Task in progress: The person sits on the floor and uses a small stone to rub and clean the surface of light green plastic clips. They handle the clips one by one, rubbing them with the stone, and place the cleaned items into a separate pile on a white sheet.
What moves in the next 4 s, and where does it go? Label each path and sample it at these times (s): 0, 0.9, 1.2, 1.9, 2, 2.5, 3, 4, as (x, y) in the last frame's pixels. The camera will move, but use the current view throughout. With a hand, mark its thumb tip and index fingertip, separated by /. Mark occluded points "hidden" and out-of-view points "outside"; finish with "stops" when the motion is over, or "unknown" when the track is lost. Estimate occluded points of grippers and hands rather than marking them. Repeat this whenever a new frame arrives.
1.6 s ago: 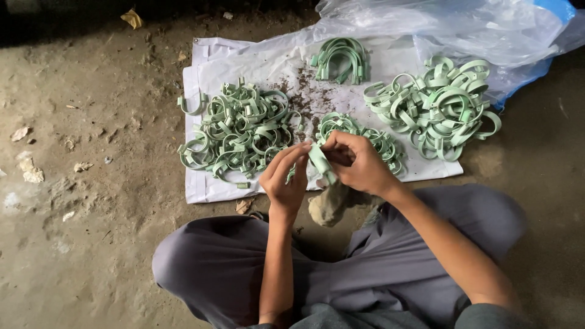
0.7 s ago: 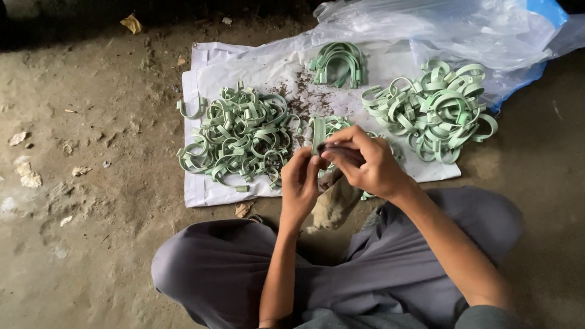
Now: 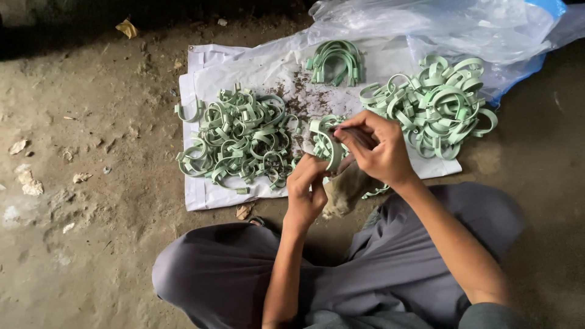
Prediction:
dirty maroon and beige rag: (346, 178) (343, 174) (356, 162) (340, 182) (340, 183) (353, 156) (346, 166) (339, 162)
light green curved plastic clip: (331, 146) (329, 149) (325, 146) (320, 146) (321, 144) (335, 146) (328, 141) (317, 138)
left hand: (323, 164)/(334, 173) (329, 162)/(334, 166) (323, 159)/(330, 165) (319, 161)/(327, 168) (322, 163)/(327, 167) (345, 172)/(347, 171) (322, 156)/(338, 174) (307, 156)/(322, 171)
right hand: (340, 131)/(342, 130) (333, 141)/(330, 140) (354, 122)/(356, 122) (330, 136)/(333, 131) (330, 135)/(336, 130) (340, 126)/(343, 131) (337, 128)/(337, 132) (314, 147)/(314, 142)

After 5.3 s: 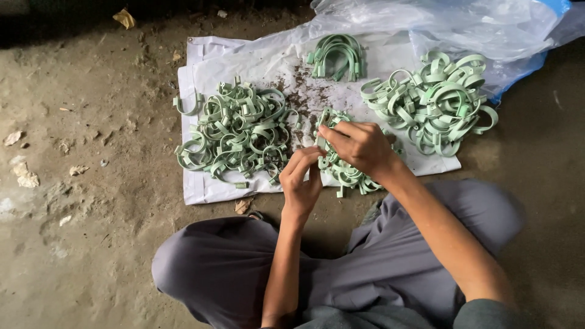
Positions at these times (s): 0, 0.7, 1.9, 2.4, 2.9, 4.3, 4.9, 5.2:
dirty maroon and beige rag: (352, 146) (344, 169) (352, 180) (359, 181) (338, 148) (278, 145) (310, 144) (311, 127)
light green curved plastic clip: (322, 137) (326, 148) (335, 128) (336, 124) (387, 100) hidden hidden hidden
left hand: (315, 154)/(327, 159) (324, 154)/(330, 159) (320, 153)/(332, 158) (355, 173)/(353, 164) (318, 154)/(328, 145) (259, 154)/(260, 141) (292, 154)/(292, 142) (288, 154)/(290, 147)
right hand: (329, 131)/(322, 130) (331, 138)/(324, 134) (332, 160)/(341, 159) (329, 153)/(350, 163) (403, 106)/(366, 106) (363, 144)/(361, 148) (351, 158)/(338, 115) (315, 123)/(313, 111)

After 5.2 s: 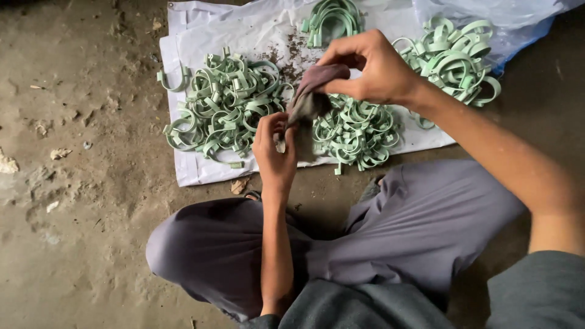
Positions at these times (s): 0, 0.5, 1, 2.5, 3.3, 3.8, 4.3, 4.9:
dirty maroon and beige rag: (311, 96) (403, 56) (447, 85) (407, 78) (319, 159) (321, 150) (333, 146) (321, 159)
light green curved plastic clip: hidden hidden hidden (218, 44) (306, 120) (308, 122) (306, 121) (294, 125)
left hand: (286, 127)/(288, 119) (184, 165)/(179, 182) (263, 139)/(260, 123) (213, 61)/(212, 40) (301, 134)/(308, 122) (309, 142)/(308, 131) (303, 141)/(302, 132) (300, 142)/(295, 137)
right hand: (316, 91)/(314, 77) outside (466, 17)/(479, 12) (410, 9)/(407, 10) (306, 132)/(301, 129) (311, 132)/(303, 129) (332, 102)/(329, 106) (313, 153)/(311, 141)

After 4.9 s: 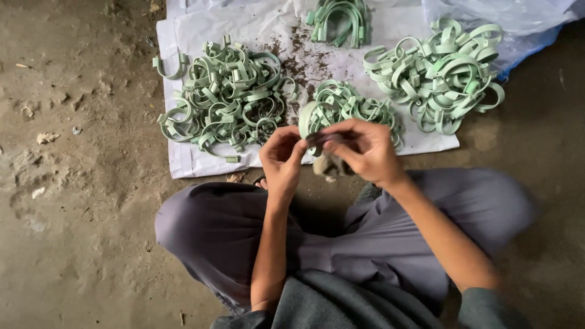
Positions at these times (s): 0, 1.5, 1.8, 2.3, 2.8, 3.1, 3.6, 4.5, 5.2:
dirty maroon and beige rag: (333, 155) (355, 141) (349, 131) (354, 159) (333, 160) (339, 158) (340, 150) (338, 160) (332, 140)
light green curved plastic clip: (307, 119) (319, 138) (317, 129) (306, 116) (339, 110) (344, 114) (339, 114) (329, 129) (322, 139)
left hand: (312, 137)/(307, 131) (329, 155)/(334, 153) (319, 146)/(323, 130) (310, 139)/(311, 122) (319, 142)/(319, 139) (333, 146)/(327, 136) (325, 143)/(324, 139) (326, 144)/(329, 149) (320, 140)/(326, 147)
right hand: (326, 148)/(324, 137) (340, 127)/(338, 121) (350, 117)/(346, 111) (341, 134)/(345, 127) (329, 137)/(332, 131) (328, 135)/(331, 129) (327, 141)/(321, 126) (333, 137)/(321, 137) (330, 132)/(319, 129)

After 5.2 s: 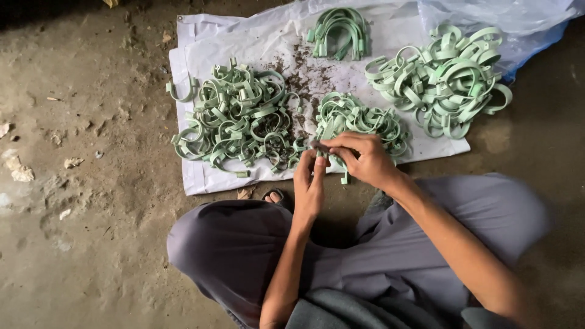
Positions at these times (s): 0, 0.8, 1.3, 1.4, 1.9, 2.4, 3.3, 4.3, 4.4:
dirty maroon and beige rag: (333, 153) (343, 173) (338, 166) (339, 171) (351, 151) (351, 147) (345, 172) (345, 174) (341, 175)
light green curved plastic clip: (323, 153) (328, 150) (318, 148) (317, 144) (334, 170) (331, 168) (329, 163) (320, 151) (317, 152)
left hand: (320, 154)/(328, 160) (325, 160)/(329, 169) (336, 169)/(312, 154) (329, 163)/(307, 143) (329, 167)/(329, 170) (326, 167)/(326, 169) (327, 167)/(328, 166) (340, 166)/(327, 155) (332, 166)/(319, 160)
right hand: (331, 145)/(320, 143) (340, 132)/(330, 133) (332, 142)/(326, 137) (329, 145)/(324, 139) (338, 160)/(321, 157) (335, 161)/(318, 149) (341, 145)/(328, 143) (343, 162)/(326, 156) (343, 160)/(326, 159)

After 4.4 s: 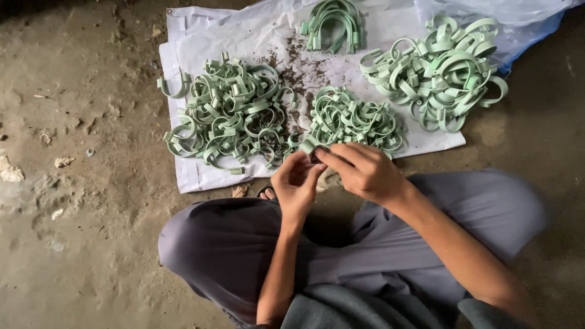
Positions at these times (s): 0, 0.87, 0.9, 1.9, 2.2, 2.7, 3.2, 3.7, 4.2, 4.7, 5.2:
dirty maroon and beige rag: (333, 171) (338, 148) (341, 147) (343, 161) (348, 163) (352, 162) (349, 167) (354, 163) (353, 172) (354, 168) (352, 154)
light green curved plastic clip: (309, 147) (319, 156) (322, 158) (326, 142) (324, 136) (319, 147) (323, 152) (328, 157) (328, 155) (339, 160) (338, 152)
left hand: (325, 162)/(311, 155) (316, 161)/(319, 160) (321, 164)/(321, 162) (319, 159)/(329, 154) (317, 159)/(326, 150) (322, 157)/(330, 154) (323, 162)/(329, 166) (325, 162)/(333, 164) (324, 162)/(336, 168) (345, 175)/(344, 165) (335, 163)/(341, 174)
right hand: (335, 155)/(318, 154) (336, 154)/(333, 160) (338, 153)/(335, 160) (338, 151)/(323, 146) (338, 155)/(321, 159) (325, 152)/(322, 146) (329, 145)/(325, 142) (338, 146)/(336, 149) (341, 146)/(341, 147) (342, 145)/(343, 141) (343, 139)/(339, 140)

